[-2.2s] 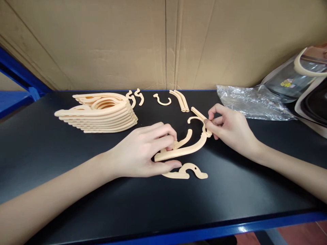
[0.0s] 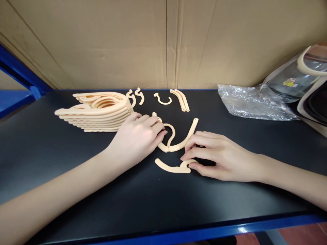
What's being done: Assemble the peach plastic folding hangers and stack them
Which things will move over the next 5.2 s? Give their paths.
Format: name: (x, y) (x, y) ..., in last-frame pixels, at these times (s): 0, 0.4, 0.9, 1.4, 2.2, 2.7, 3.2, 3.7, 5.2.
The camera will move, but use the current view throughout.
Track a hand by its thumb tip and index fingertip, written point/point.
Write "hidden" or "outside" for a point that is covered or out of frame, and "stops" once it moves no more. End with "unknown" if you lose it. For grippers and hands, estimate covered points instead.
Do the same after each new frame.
peach folding hanger: (173, 144) (165, 148) (162, 145) (161, 144) (167, 142) (167, 142) (162, 132) stops
peach notched hanger end piece: (180, 169) (208, 162) (204, 155) (197, 141) (196, 130) (195, 145) (195, 146) (194, 148) (193, 154)
left hand: (164, 130)/(159, 131) (155, 127)/(155, 130) (154, 128)/(167, 127) (160, 129)/(165, 132) (174, 147)/(169, 148) (182, 153)/(172, 152) (180, 153)/(188, 144) (179, 155)/(185, 149) (180, 155)/(182, 156)
right hand: (191, 165)/(185, 164) (198, 148)/(198, 159) (196, 155)/(200, 150) (205, 139)/(196, 143) (201, 136)/(195, 135) (196, 147)/(192, 151) (192, 151)/(193, 155) (192, 150)/(198, 157) (187, 158)/(195, 154)

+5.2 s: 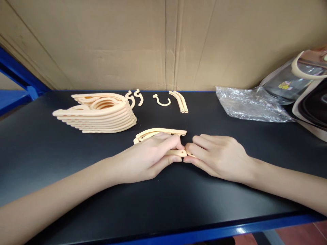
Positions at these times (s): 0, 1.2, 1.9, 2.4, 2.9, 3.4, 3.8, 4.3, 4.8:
peach folding hanger: (161, 135) (167, 152) (165, 150) (165, 151) (164, 155) (163, 154) (165, 149) (169, 147) (185, 159)
peach notched hanger end piece: (191, 155) (194, 159) (178, 148) (178, 148) (179, 154) hidden hidden hidden hidden
left hand: (179, 156)/(181, 158) (180, 159)/(181, 147) (166, 137)/(175, 127) (165, 135)/(173, 124) (163, 128)/(167, 126) (163, 124)/(165, 123) (159, 122)/(164, 120) (164, 133)/(175, 127) (165, 155)/(185, 132)
right hand: (186, 159)/(194, 155) (187, 165)/(194, 158) (195, 157)/(184, 161) (189, 160)/(181, 156) (189, 173)/(179, 157) (198, 171)/(179, 167) (194, 152)/(179, 149) (193, 139)/(186, 131) (193, 138)/(186, 125)

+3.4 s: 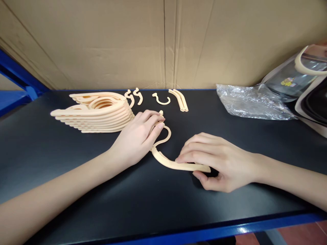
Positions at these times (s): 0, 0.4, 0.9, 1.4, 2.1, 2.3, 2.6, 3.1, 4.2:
peach folding hanger: (162, 154) (165, 148) (169, 146) (185, 158) (183, 145) (181, 144) (179, 142) (179, 134) (179, 134)
left hand: (163, 124)/(165, 122) (158, 121)/(163, 119) (163, 132)/(174, 126) (164, 154)/(185, 131) (173, 154)/(179, 127) (174, 156)/(175, 130) (173, 155)/(171, 134) (171, 149)/(168, 124) (171, 145)/(177, 117)
right hand: (198, 170)/(179, 166) (195, 152)/(179, 148) (194, 138)/(186, 130) (193, 137)/(186, 124) (188, 145)/(182, 131) (186, 150)/(180, 132) (184, 162)/(179, 132) (196, 125)/(191, 122) (193, 132)/(192, 138)

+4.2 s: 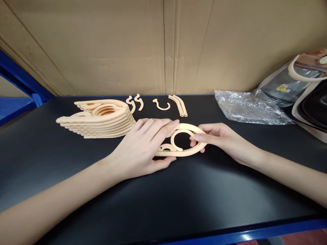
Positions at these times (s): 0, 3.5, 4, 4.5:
peach folding hanger: (179, 140) hidden (96, 105) (90, 104)
right hand: (192, 138)/(191, 144) (191, 132)/(189, 138) stops

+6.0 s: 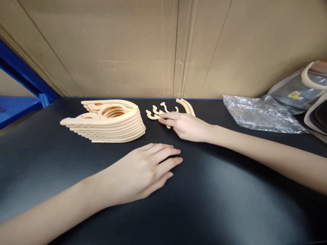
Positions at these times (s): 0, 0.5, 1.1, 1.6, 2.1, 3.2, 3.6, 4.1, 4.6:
pair of peach notched hanger end pieces: (157, 116) (189, 144) (198, 144) (181, 147) (175, 135) (173, 129) stops
peach hanger hook: (168, 110) (168, 110) (168, 110) (168, 110) (169, 110) (198, 152) (198, 162) (194, 161) (215, 173)
curved peach hanger arm: (185, 106) (185, 106) (185, 106) (185, 106) hidden (209, 144) (209, 146) (196, 141) (202, 150)
curved peach hanger arm: (189, 105) (189, 105) (189, 105) (189, 105) hidden (216, 141) stops
left hand: (172, 172)/(183, 162) (174, 163)/(184, 153) (184, 147)/(187, 144) (168, 137)/(173, 132) (185, 160)/(182, 152) (152, 152)/(174, 144) (163, 145)/(176, 142) (183, 153)/(192, 142) (187, 155)/(185, 149)
right hand: (175, 124)/(158, 122) (196, 147)/(190, 139) (202, 144)/(196, 147) (200, 151)/(192, 153) (177, 111)/(173, 102) (218, 159)/(206, 155) (214, 153)/(198, 145) (211, 168)/(199, 167) (216, 198)/(227, 181)

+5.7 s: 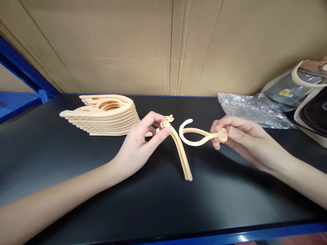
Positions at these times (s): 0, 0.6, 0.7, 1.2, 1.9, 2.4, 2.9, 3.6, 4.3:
peach hanger hook: (198, 140) (188, 141) (187, 140) (188, 141) (186, 146) (194, 148) (209, 150) (207, 154) (203, 135)
curved peach hanger arm: (180, 148) (171, 165) (171, 167) (171, 164) (161, 158) (160, 168) (172, 158) (172, 162) (165, 153)
left hand: (170, 128)/(168, 127) (183, 134)/(194, 138) (184, 135)/(195, 139) (180, 131)/(187, 142) (178, 134)/(175, 146) (186, 140)/(183, 155) (191, 161)/(175, 168) (196, 173)/(191, 173) (188, 153)/(181, 158)
right hand: (225, 131)/(216, 136) (200, 146)/(196, 148) (199, 150)/(194, 151) (200, 149)/(197, 147) (196, 152)/(188, 148) (205, 140)/(198, 147) (204, 131)/(194, 136) (200, 138)/(190, 138) (199, 149)/(187, 133)

